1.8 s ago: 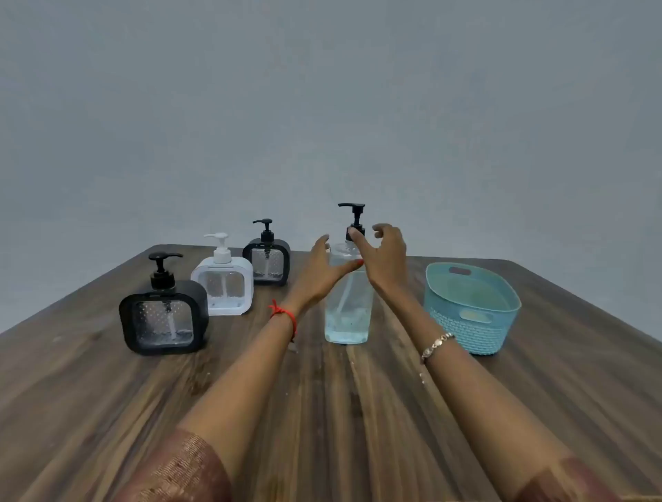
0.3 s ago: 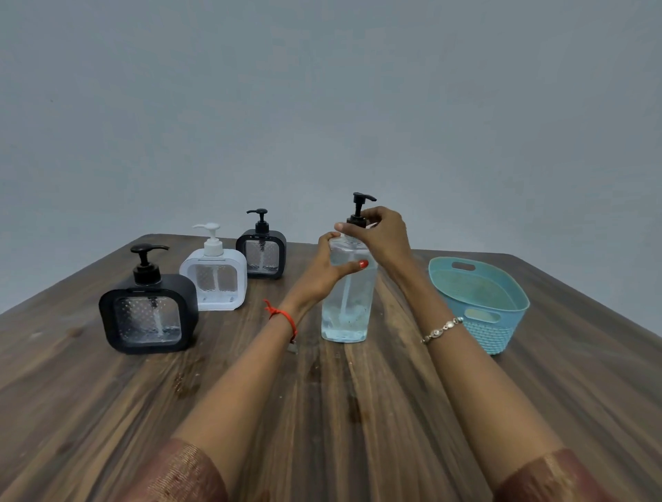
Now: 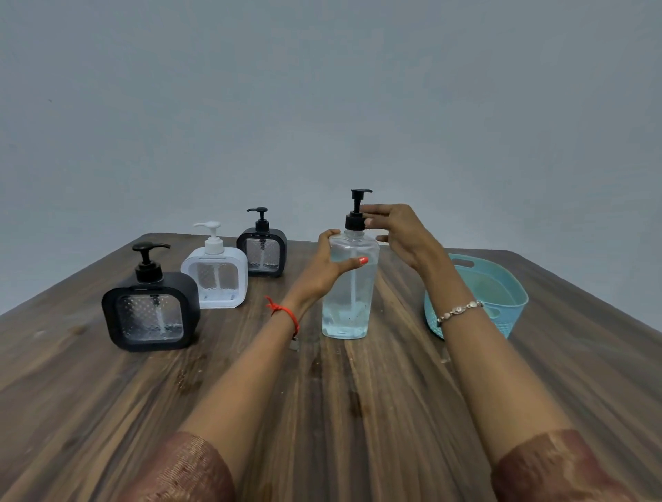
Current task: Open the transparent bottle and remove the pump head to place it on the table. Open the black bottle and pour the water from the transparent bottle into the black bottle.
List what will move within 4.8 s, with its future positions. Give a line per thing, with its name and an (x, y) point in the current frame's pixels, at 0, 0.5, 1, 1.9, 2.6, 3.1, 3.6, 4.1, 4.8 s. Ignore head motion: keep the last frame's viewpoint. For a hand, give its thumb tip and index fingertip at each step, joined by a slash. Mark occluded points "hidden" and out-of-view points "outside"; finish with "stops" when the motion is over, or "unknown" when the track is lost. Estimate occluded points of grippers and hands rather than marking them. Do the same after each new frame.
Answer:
black pump head with long tube: (356, 218) (354, 217) (359, 199) (407, 115) (488, 61) (411, 324) (403, 335) stops
left hand: (366, 256)/(341, 231) (365, 257)/(341, 231) (366, 257)/(336, 230) (366, 258)/(345, 237) (366, 259)/(345, 238) (365, 258)/(344, 236) (366, 258)/(343, 235) (346, 265)/(319, 240) (127, 278)/(87, 255)
right hand: (361, 224)/(356, 213) (349, 226)/(347, 219) (356, 199)/(349, 200) (388, 107)/(408, 116) (461, 55)/(479, 58) (415, 329)/(402, 326) (416, 346)/(388, 331) (406, 306)/(382, 290) (158, 288)/(185, 257)

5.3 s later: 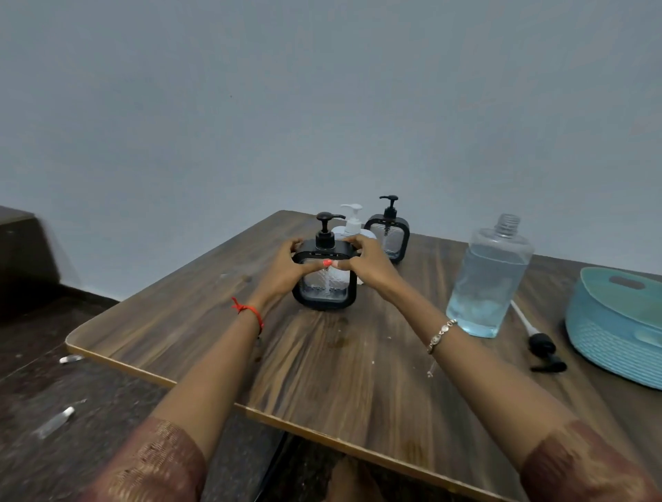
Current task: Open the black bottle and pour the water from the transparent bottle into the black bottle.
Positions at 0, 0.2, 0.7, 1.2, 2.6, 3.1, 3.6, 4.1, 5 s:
black square bottle: (325, 275) (355, 277) (415, 300) (431, 307) (387, 292) (377, 280) (388, 280) (413, 266) (429, 253)
black pump head with short tube: (325, 235) (356, 232) (427, 242) (433, 244) (487, 197) (429, 343) (430, 341) (443, 341) (443, 341)
left hand: (327, 265)/(308, 242) (358, 266)/(343, 245) (429, 282)/(414, 263) (435, 290)/(434, 271) (397, 274)/(381, 258) (387, 260)/(364, 246) (399, 262)/(379, 250) (413, 245)/(401, 234) (441, 241)/(411, 220)
right hand: (331, 263)/(339, 241) (361, 255)/(363, 237) (407, 255)/(423, 262) (437, 250)/(412, 238) (471, 213)/(483, 189) (452, 345)/(415, 329) (453, 343)/(421, 323) (501, 262)/(550, 235) (472, 265)/(508, 245)

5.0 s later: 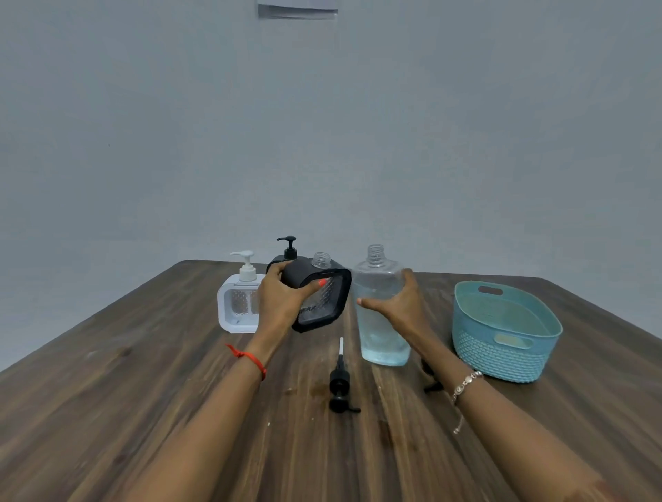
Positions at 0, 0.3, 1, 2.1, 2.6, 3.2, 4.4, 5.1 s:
tall transparent bottle: (381, 309) (396, 293) (404, 281) (420, 281) (430, 285) (434, 287) (430, 285) (428, 284)
black square bottle: (316, 294) (316, 287) (325, 293) (326, 298) (333, 302) (336, 304) (331, 305) (329, 310)
left hand: (324, 281)/(296, 263) (333, 279)/(301, 259) (354, 282)/(319, 266) (352, 288)/(316, 271) (359, 291)/(324, 276) (361, 293)/(324, 276) (355, 292)/(319, 276) (352, 295)/(314, 278)
right hand: (357, 299)/(386, 275) (371, 297)/(394, 256) (389, 301)/(393, 249) (398, 293)/(390, 244) (405, 296)/(395, 246) (408, 296)/(397, 247) (406, 296)/(393, 247) (405, 297)/(389, 247)

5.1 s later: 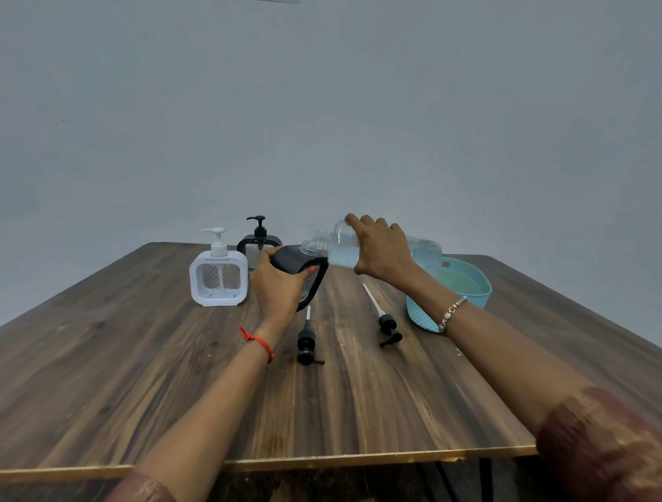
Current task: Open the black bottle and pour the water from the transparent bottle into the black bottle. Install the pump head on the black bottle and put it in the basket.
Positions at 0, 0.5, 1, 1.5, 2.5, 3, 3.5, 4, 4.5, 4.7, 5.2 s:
tall transparent bottle: (379, 248) (379, 249) (380, 249) (380, 250) (376, 253) (357, 265) (341, 280) stops
black square bottle: (296, 275) (296, 277) (296, 277) (295, 278) (292, 282) (285, 287) (268, 287) (266, 287) (264, 289) (269, 287) (289, 288)
black pump head with short tube: (306, 341) (306, 341) (306, 341) (306, 341) (306, 341) (306, 341) (306, 341) (306, 341) (302, 306) (322, 208) (301, 208)
left hand: (316, 262)/(282, 248) (316, 264)/(281, 249) (316, 264)/(282, 248) (315, 266)/(281, 250) (311, 269)/(277, 253) (298, 268)/(266, 255) (276, 268)/(247, 259) (273, 268)/(245, 259) (269, 271)/(243, 262) (273, 271)/(250, 258) (291, 274)/(269, 254)
right hand: (362, 264)/(349, 221) (361, 265)/(349, 222) (362, 265)/(350, 222) (362, 265)/(348, 222) (355, 272)/(347, 226) (334, 270)/(351, 229) (326, 277)/(345, 245) (334, 273)/(318, 249) (309, 317)/(292, 311) (312, 224)/(313, 210) (289, 220)/(292, 213)

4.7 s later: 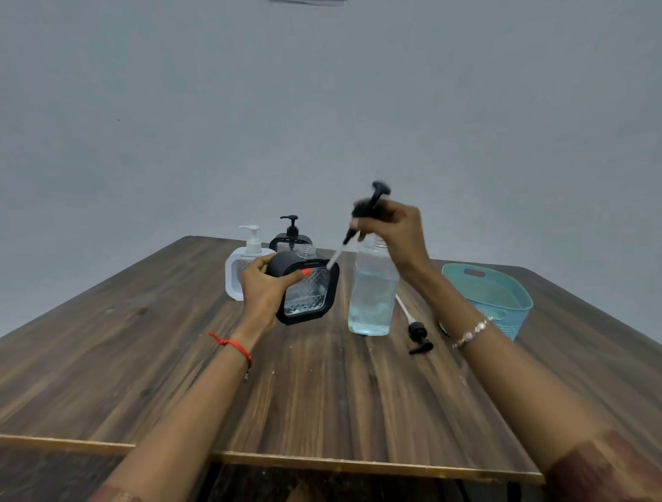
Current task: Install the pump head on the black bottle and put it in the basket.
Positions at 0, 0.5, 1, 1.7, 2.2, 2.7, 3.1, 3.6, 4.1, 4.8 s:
black square bottle: (303, 287) (323, 289) (326, 287) (329, 286) (332, 288) (333, 290) (338, 289) (341, 290) (339, 293) (419, 298)
black pump head with short tube: (363, 211) (341, 210) (330, 239) (332, 238) (333, 240) (336, 242) (348, 241) (345, 243) (348, 248) (432, 252)
left hand: (308, 271)/(286, 257) (326, 275)/(305, 254) (326, 272)/(311, 252) (329, 270)/(313, 251) (331, 271)/(316, 254) (331, 276)/(318, 257) (345, 275)/(328, 258) (341, 276)/(327, 256) (343, 281)/(325, 259) (427, 284)/(414, 260)
right hand: (351, 226)/(353, 212) (327, 221)/(331, 215) (327, 244)/(326, 235) (336, 248)/(338, 233) (328, 247)/(333, 235) (328, 252)/(331, 245) (331, 242)/(341, 259) (331, 251)/(335, 248) (331, 250)/(338, 248) (444, 292)/(441, 263)

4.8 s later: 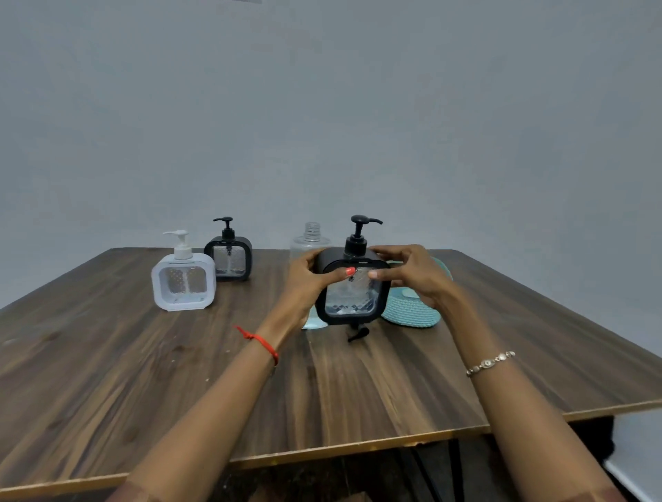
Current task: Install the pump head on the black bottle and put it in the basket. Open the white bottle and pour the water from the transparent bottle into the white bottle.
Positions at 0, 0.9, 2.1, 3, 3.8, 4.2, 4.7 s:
black square bottle: (352, 287) (413, 272) (413, 287) stops
black pump head with short tube: (356, 241) (419, 240) (415, 264) stops
white square pump bottle: (183, 282) (183, 282) (183, 282) (183, 282) (186, 280) (197, 284) (228, 282)
left hand: (351, 272)/(340, 250) (396, 256)/(403, 271) (406, 274)/(405, 290) (306, 225)/(310, 218) (192, 270)/(157, 267) (198, 281)/(188, 267) (229, 280)/(224, 260)
right hand: (369, 278)/(365, 251) (428, 265)/(429, 250) (446, 278)/(435, 273) (335, 202)/(330, 190) (191, 272)/(204, 250) (205, 264)/(207, 255) (215, 247)/(223, 248)

